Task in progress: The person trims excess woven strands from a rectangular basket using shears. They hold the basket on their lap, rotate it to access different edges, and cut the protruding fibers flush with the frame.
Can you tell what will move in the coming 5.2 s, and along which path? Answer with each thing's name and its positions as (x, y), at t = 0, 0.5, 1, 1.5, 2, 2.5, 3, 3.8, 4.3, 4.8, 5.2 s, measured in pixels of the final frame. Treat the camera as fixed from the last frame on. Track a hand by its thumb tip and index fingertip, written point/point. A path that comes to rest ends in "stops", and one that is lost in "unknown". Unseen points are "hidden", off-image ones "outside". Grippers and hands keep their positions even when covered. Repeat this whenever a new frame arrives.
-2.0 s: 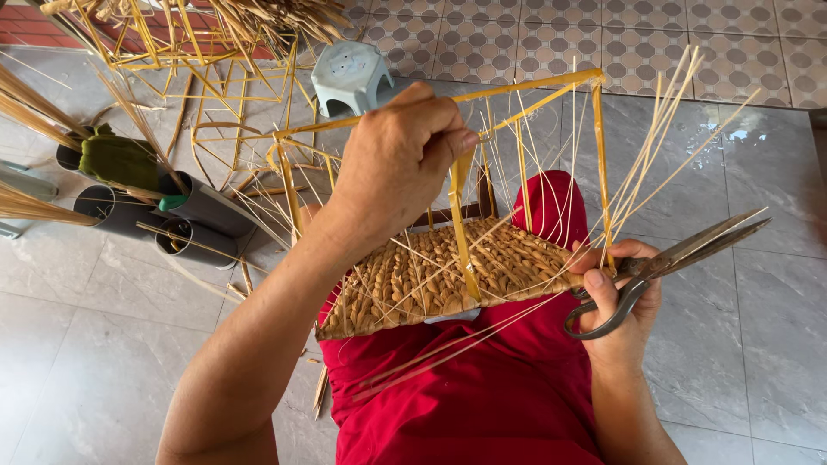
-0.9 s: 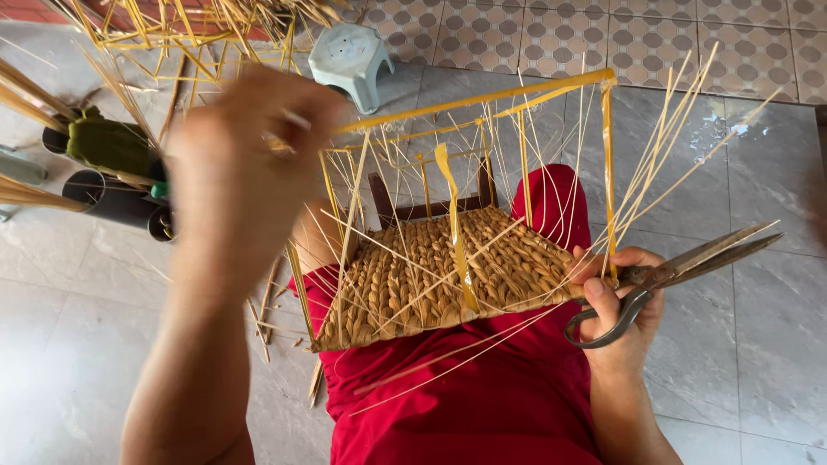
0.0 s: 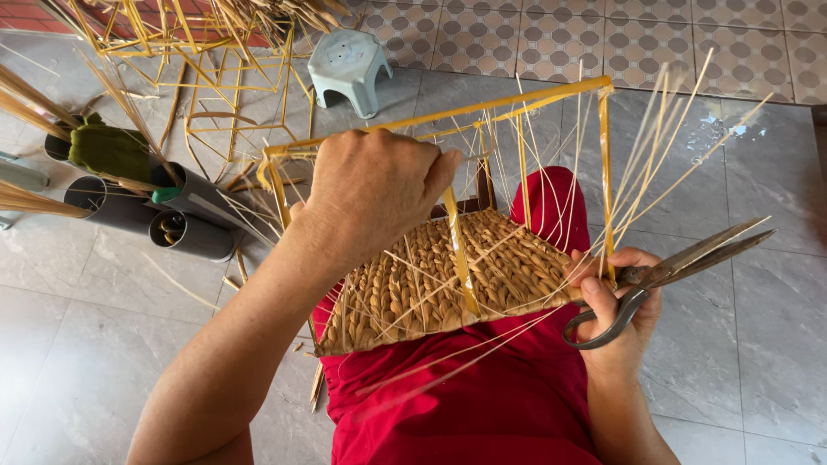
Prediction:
woven basket with yellow frame: (452, 245) (448, 252) (445, 247) (455, 236) (451, 235) (434, 253) (426, 247) (441, 201) (450, 223) (447, 235) (399, 240)
metal shears: (653, 278) (650, 277) (648, 279) (668, 288) (632, 352) (531, 323) (513, 290) (602, 183) (542, 150) (594, 168) (688, 288)
left hand: (445, 170)/(402, 191) (505, 129)/(526, 117) unknown
right hand: (586, 282)/(613, 264) (583, 283)/(612, 260) (582, 284)/(613, 262) (601, 294)/(625, 265) (579, 334)/(622, 304) (519, 329)/(551, 265) (544, 298)/(498, 242) (552, 159)/(550, 151) (524, 176)/(538, 113) (544, 163)/(556, 114) (662, 212)/(667, 173)

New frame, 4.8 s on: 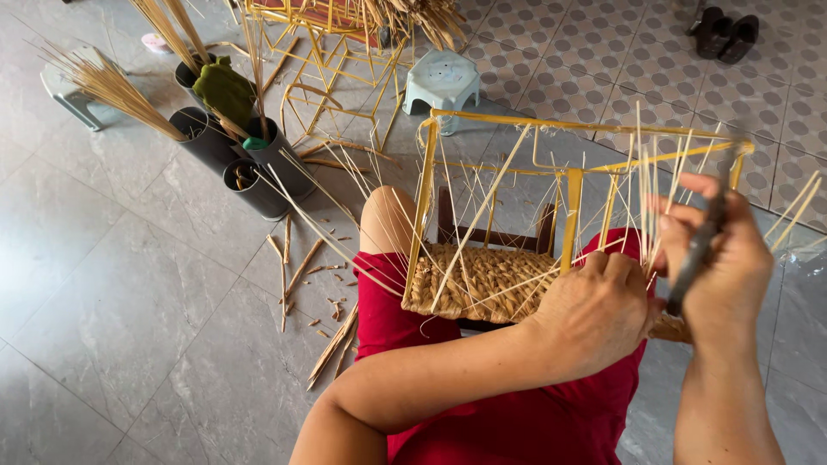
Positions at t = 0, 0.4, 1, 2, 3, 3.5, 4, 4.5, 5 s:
woven basket with yellow frame: (549, 252) (552, 234) (534, 224) (555, 17) (491, 56) (501, 71) stops
metal shears: (708, 232) (765, 361) (701, 337) hidden (551, 64) (578, 115) (488, 164) (406, 124) (286, 167)
left hand: (658, 310)/(624, 282) (481, 316)/(480, 299) (391, 248)/(419, 233) (383, 126)/(391, 126) (432, 115)/(436, 124) (438, 121)/(440, 128) (502, 153)/(497, 169) (403, 108)/(415, 110) (290, 148)/(278, 143)
right hand: (664, 217)/(687, 181) (755, 287)/(764, 258) (726, 289)/(696, 270) outside (533, 39)/(548, 26) (556, 91)/(560, 85) (482, 186)/(490, 140) (477, 178)/(477, 159) (424, 198)/(439, 187)

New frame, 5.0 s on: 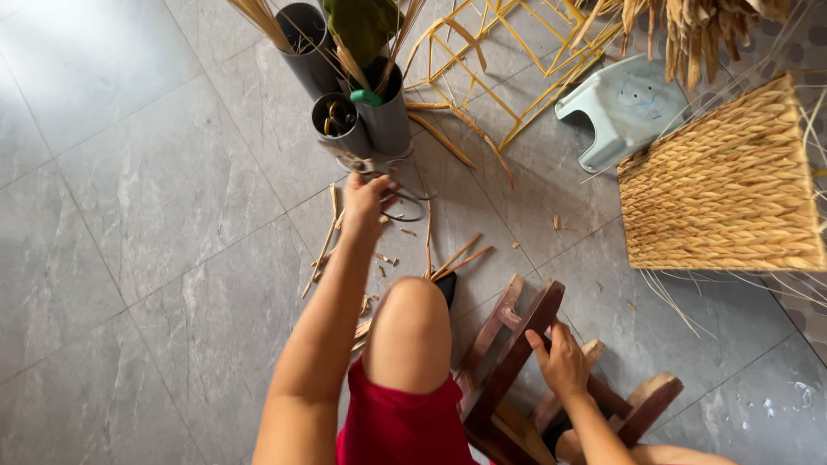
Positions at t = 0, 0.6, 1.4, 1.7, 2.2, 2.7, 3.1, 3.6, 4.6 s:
metal shears: (375, 183) (336, 114) (344, 128) stops
tied bundle of dried stalks: (724, 28) (724, 28) (724, 28) (724, 28) (724, 28) (724, 28) outside outside (431, 97)
left hand: (391, 168)/(379, 148) (340, 106)/(316, 80) (514, 167)/(505, 122) (601, 211)/(598, 175) (590, 168)/(589, 148) (567, 135)/(570, 124) (560, 129)/(563, 120) (562, 107)/(564, 84) (476, 89)/(469, 83)
right hand: (521, 321)/(546, 305) (522, 315)/(544, 328) (526, 326)/(545, 314) (524, 324)/(541, 308) (544, 310)/(554, 296) outside outside outside outside

